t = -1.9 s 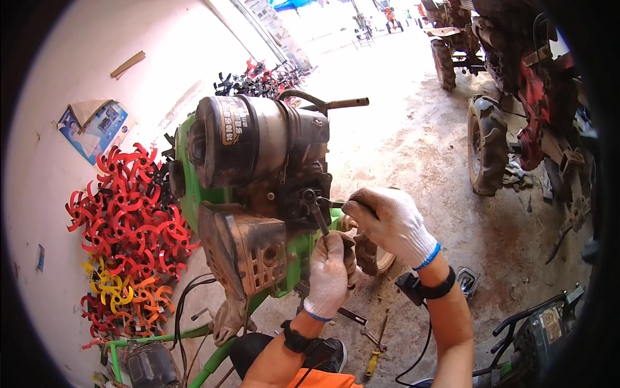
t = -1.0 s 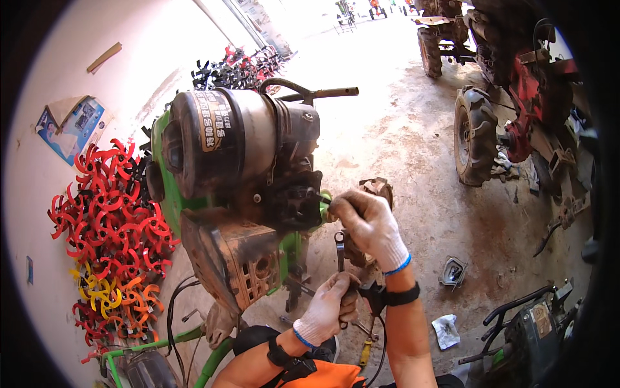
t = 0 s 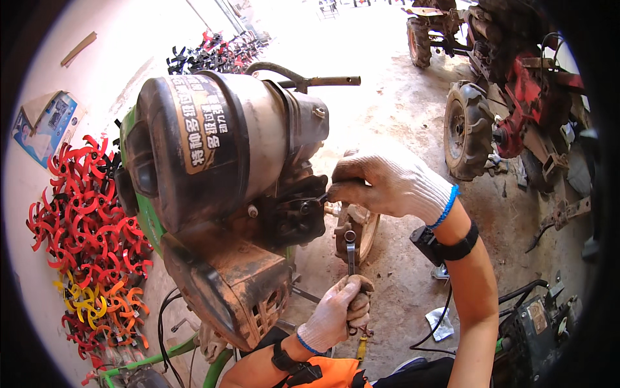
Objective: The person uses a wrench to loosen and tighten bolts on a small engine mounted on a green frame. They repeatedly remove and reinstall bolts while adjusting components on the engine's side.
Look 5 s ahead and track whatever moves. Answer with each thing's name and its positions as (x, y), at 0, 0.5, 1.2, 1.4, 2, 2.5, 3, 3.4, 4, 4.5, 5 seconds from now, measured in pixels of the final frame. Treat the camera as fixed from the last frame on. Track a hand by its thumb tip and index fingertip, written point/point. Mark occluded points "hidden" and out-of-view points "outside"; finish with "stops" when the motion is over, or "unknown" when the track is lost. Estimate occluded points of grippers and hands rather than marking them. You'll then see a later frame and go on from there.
long offset ring wrench: (352, 275) (347, 273) (334, 281) (326, 278) (312, 273) (310, 270) (288, 335) (257, 255) (301, 243) (299, 230) (277, 201)
small dark ring wrench: (325, 198) (323, 200) (326, 198) (326, 199) (307, 205) (301, 205) (326, 194) (346, 185) (307, 200) (303, 198) (298, 196)
left hand: (357, 277)/(370, 286) (354, 275)/(363, 281) (331, 287)/(359, 286) (326, 285)/(352, 283) (311, 279)/(342, 274) (313, 278)/(339, 267) (326, 347)/(336, 316) (309, 270)/(308, 234) (294, 250)/(320, 241) (304, 227)/(313, 217) (290, 207)/(286, 191)
right hand: (335, 196)/(339, 186) (331, 197)/(335, 194) (332, 195)/(331, 195) (333, 196)/(332, 196) (319, 210)/(314, 187) (313, 211)/(302, 194) (315, 214)/(301, 189) (349, 198)/(339, 177) (320, 211)/(317, 191) (313, 210)/(308, 189) (310, 208)/(306, 186)

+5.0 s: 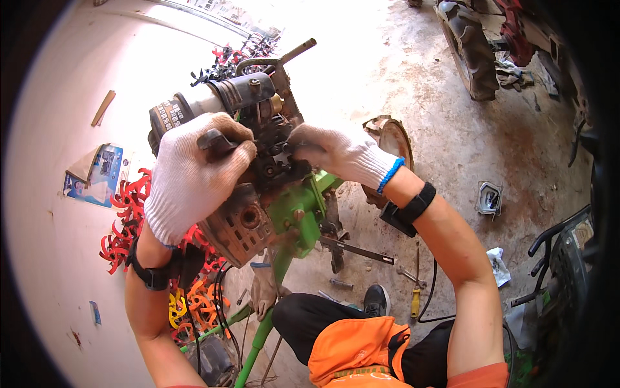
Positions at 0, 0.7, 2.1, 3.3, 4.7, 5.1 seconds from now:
long offset ring wrench: (237, 148) (235, 147) (257, 178) stops
small dark ring wrench: (288, 149) (285, 146) (288, 146) (294, 137) (285, 150) (290, 148)
left hand: (246, 150)/(243, 141) (239, 152)/(234, 139) (262, 208)/(263, 191) (262, 210)/(264, 195) (255, 211)/(258, 196) (260, 212)/(262, 198)
right hand: (300, 156)/(293, 140) (291, 153)/(293, 131) (292, 150)/(294, 132) (305, 149)/(293, 126) (295, 151)/(292, 144) (296, 151)/(306, 140)

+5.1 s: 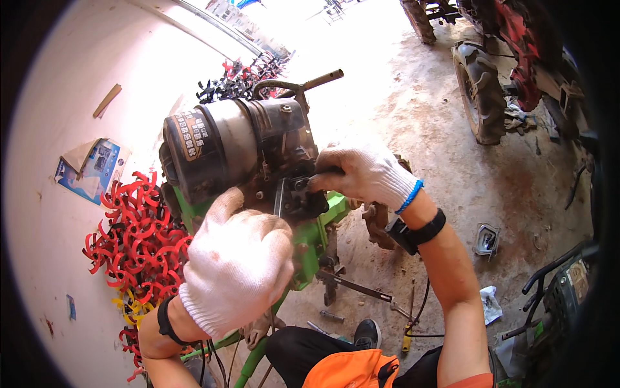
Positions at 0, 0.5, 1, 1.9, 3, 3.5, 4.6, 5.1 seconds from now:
right hand: (315, 186)/(323, 175) (312, 187)/(323, 176) (314, 190)/(325, 178) (308, 193)/(323, 188) (310, 191)/(324, 185) (321, 191)/(330, 182) (315, 183)/(313, 169) (313, 184)/(313, 167)

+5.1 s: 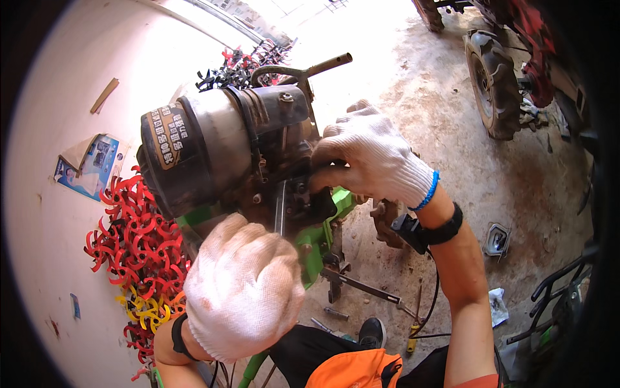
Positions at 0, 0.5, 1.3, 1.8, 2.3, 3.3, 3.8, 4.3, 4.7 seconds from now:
long offset ring wrench: (279, 231) (280, 230) (280, 229) (280, 226) (296, 263) hidden hidden (317, 273) (312, 267)
small dark ring wrench: (309, 184) (311, 184) (313, 183) (312, 179) (364, 108) (357, 173) (323, 178) (327, 179) (313, 190)
left hand: (284, 269)/(292, 259) (287, 271)/(290, 259) (290, 267)/(295, 254) (289, 261)/(293, 251) (295, 315)/(303, 312) (441, 264)/(444, 254) (396, 294)/(401, 281) (367, 345)/(376, 323) (362, 334)/(372, 313)
right hand: (319, 183)/(318, 163) (318, 187)/(324, 167) (318, 186)/(328, 169) (318, 181)/(328, 165) (365, 115)/(362, 115) (349, 187)/(349, 166) (319, 189)/(315, 164) (319, 190)/(314, 166) (314, 192)/(310, 170)

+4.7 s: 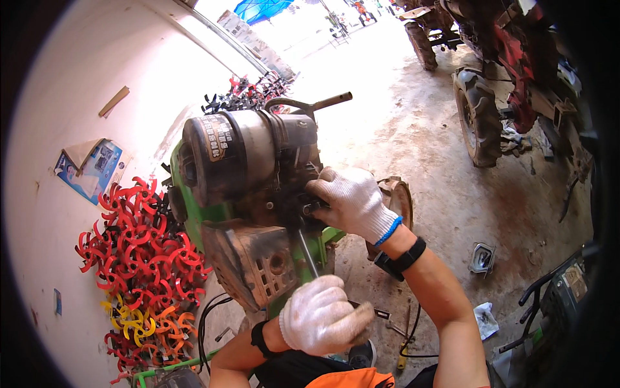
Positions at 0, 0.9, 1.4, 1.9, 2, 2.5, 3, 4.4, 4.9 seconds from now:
long offset ring wrench: (313, 269) (291, 265) (296, 191) (298, 193) (299, 193) (309, 197) (287, 202) (275, 223) (275, 223)
small dark ring wrench: (314, 207) (322, 198) (319, 195) (321, 195) (325, 194) (322, 197) (312, 198) stops
left hand: (357, 333)/(366, 308) (332, 354)/(329, 325) (245, 201)/(273, 198) (264, 207)/(286, 215) (267, 199)/(288, 208) (270, 184)/(293, 188) (233, 202)/(252, 197) (220, 251)/(237, 227) (227, 251)/(242, 232)
right hand: (314, 209)/(313, 189) (325, 209)/(321, 187) (329, 201)/(326, 187) (332, 202)/(327, 189) (334, 199)/(330, 188) (331, 205)/(323, 190) (324, 202)/(313, 190) (320, 199)/(311, 182) (319, 199)/(312, 185)

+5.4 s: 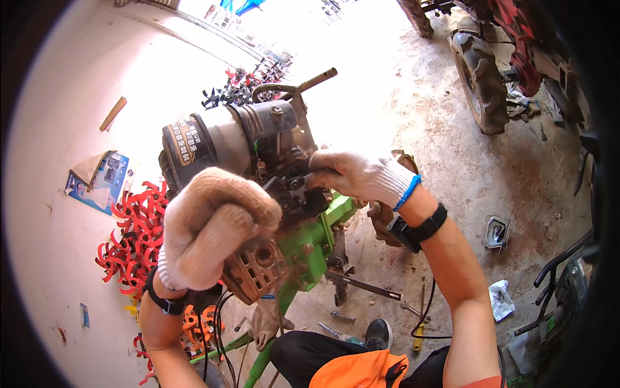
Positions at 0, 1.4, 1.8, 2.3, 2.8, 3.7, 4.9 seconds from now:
long offset ring wrench: (268, 185) (275, 209) (275, 210) (271, 209) (275, 214) (268, 213) (272, 217)
left hand: (238, 212)/(256, 206) (284, 272)/(295, 245) (289, 269)/(295, 246) (283, 270)/(291, 249) (283, 270)/(291, 248) (255, 262)/(258, 222) (275, 261)/(265, 227)
right hand: (310, 184)/(302, 167) (310, 186)/(320, 168) (310, 187)/(320, 169) (308, 186)/(317, 169) (310, 187)/(317, 168) (312, 187)/(316, 168) (310, 187)/(321, 171)

